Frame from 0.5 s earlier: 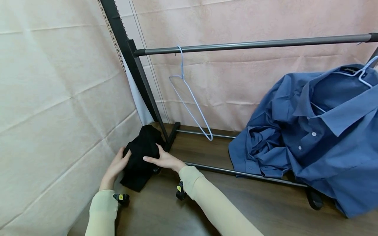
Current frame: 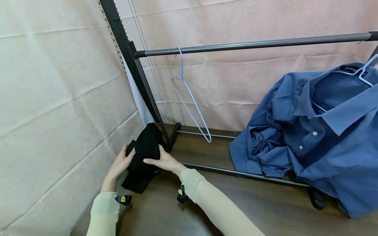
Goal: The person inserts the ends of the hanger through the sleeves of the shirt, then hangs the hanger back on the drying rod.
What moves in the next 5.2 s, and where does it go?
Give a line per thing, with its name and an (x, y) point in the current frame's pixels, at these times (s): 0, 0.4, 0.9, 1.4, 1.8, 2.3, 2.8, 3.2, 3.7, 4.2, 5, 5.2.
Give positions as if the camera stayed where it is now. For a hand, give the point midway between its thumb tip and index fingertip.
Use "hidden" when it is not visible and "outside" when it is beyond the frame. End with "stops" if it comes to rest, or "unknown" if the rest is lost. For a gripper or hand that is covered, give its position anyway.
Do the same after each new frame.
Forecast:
black button-up shirt: (144, 155) (147, 154) (155, 150) (171, 147) (186, 150) (206, 152) (223, 152) (229, 156) (228, 160) (224, 163) (224, 173) (222, 171)
left hand: (132, 144) (136, 142) (149, 139) (164, 139) (180, 139) (200, 144) (217, 146) (225, 152) (220, 154) (209, 156) (210, 170) (204, 164)
right hand: (150, 150) (154, 148) (164, 145) (178, 145) (193, 147) (215, 151) (231, 151) (239, 158) (241, 161) (242, 163) (247, 179) (252, 175)

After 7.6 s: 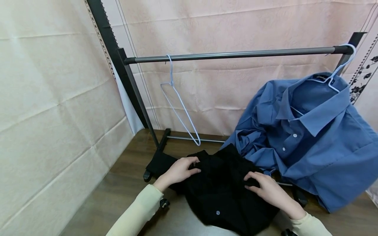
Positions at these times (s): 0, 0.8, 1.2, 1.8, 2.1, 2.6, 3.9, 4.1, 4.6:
black button-up shirt: (222, 187) (218, 159) (223, 157) (224, 183) (225, 182) (223, 184) (219, 165) (232, 168) (239, 175)
left hand: (199, 167) (167, 132) (162, 135) (166, 169) (165, 162) (183, 159) (178, 143) (190, 146) (187, 164)
right hand: (244, 183) (280, 141) (292, 147) (274, 192) (275, 175) (235, 163) (248, 138) (269, 137) (277, 154)

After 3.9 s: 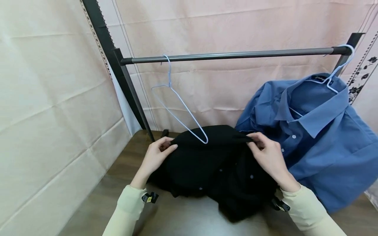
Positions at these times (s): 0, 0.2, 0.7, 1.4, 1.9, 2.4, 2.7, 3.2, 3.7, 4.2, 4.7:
black button-up shirt: (217, 167) (230, 170) (237, 176) (228, 176) (229, 177) (236, 166) (242, 173) (235, 179) (238, 187) (233, 182) (236, 168)
left hand: (176, 144) (188, 148) (185, 166) (183, 169) (175, 150) (186, 134) (186, 144) (193, 157) (197, 164) (189, 152) (198, 156)
right hand: (247, 139) (268, 138) (275, 155) (230, 174) (231, 170) (256, 146) (263, 149) (237, 148) (206, 173) (212, 151) (239, 123)

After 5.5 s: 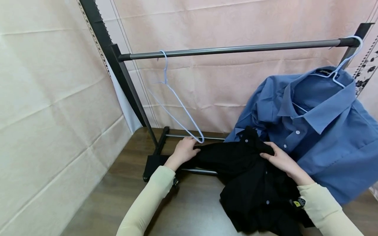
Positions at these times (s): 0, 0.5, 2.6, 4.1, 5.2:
black button-up shirt: (250, 177) (249, 178) (243, 155) (231, 184) (231, 183)
left hand: (200, 147) (228, 172) (170, 116) (215, 173) (219, 147)

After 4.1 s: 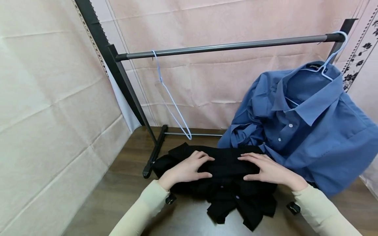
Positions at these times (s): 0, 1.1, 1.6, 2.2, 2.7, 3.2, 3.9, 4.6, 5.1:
black button-up shirt: (227, 178) (228, 177) (229, 171) (228, 172) (227, 173) (227, 173) (224, 172) (223, 174) (222, 175)
left hand: (212, 168) (215, 143) (216, 127) (206, 137) (195, 139) (198, 145) (200, 139) (191, 137) (190, 143)
right hand: (240, 167) (250, 141) (251, 139) (248, 140) (247, 144) (250, 144) (242, 143) (246, 142) (250, 141)

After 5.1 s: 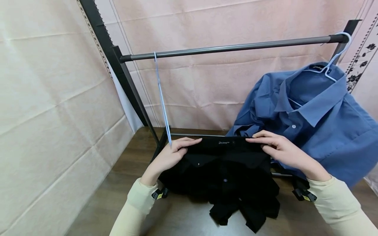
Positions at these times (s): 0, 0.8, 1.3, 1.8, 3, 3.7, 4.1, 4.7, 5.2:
black button-up shirt: (224, 176) (225, 178) (224, 173) (223, 175) (218, 183) (217, 183) (217, 181) (216, 179) (214, 178)
light blue wire hanger: (163, 104) (163, 104) (163, 104) (163, 104) (165, 99) (162, 97) (168, 82) (201, 76) (237, 76)
left hand: (193, 144) (210, 146) (201, 138) (203, 141) (205, 147) (200, 149) (196, 148) (187, 145) (181, 144)
right hand: (253, 142) (230, 148) (241, 142) (239, 126) (181, 115) (188, 107) (198, 97) (230, 93) (266, 98)

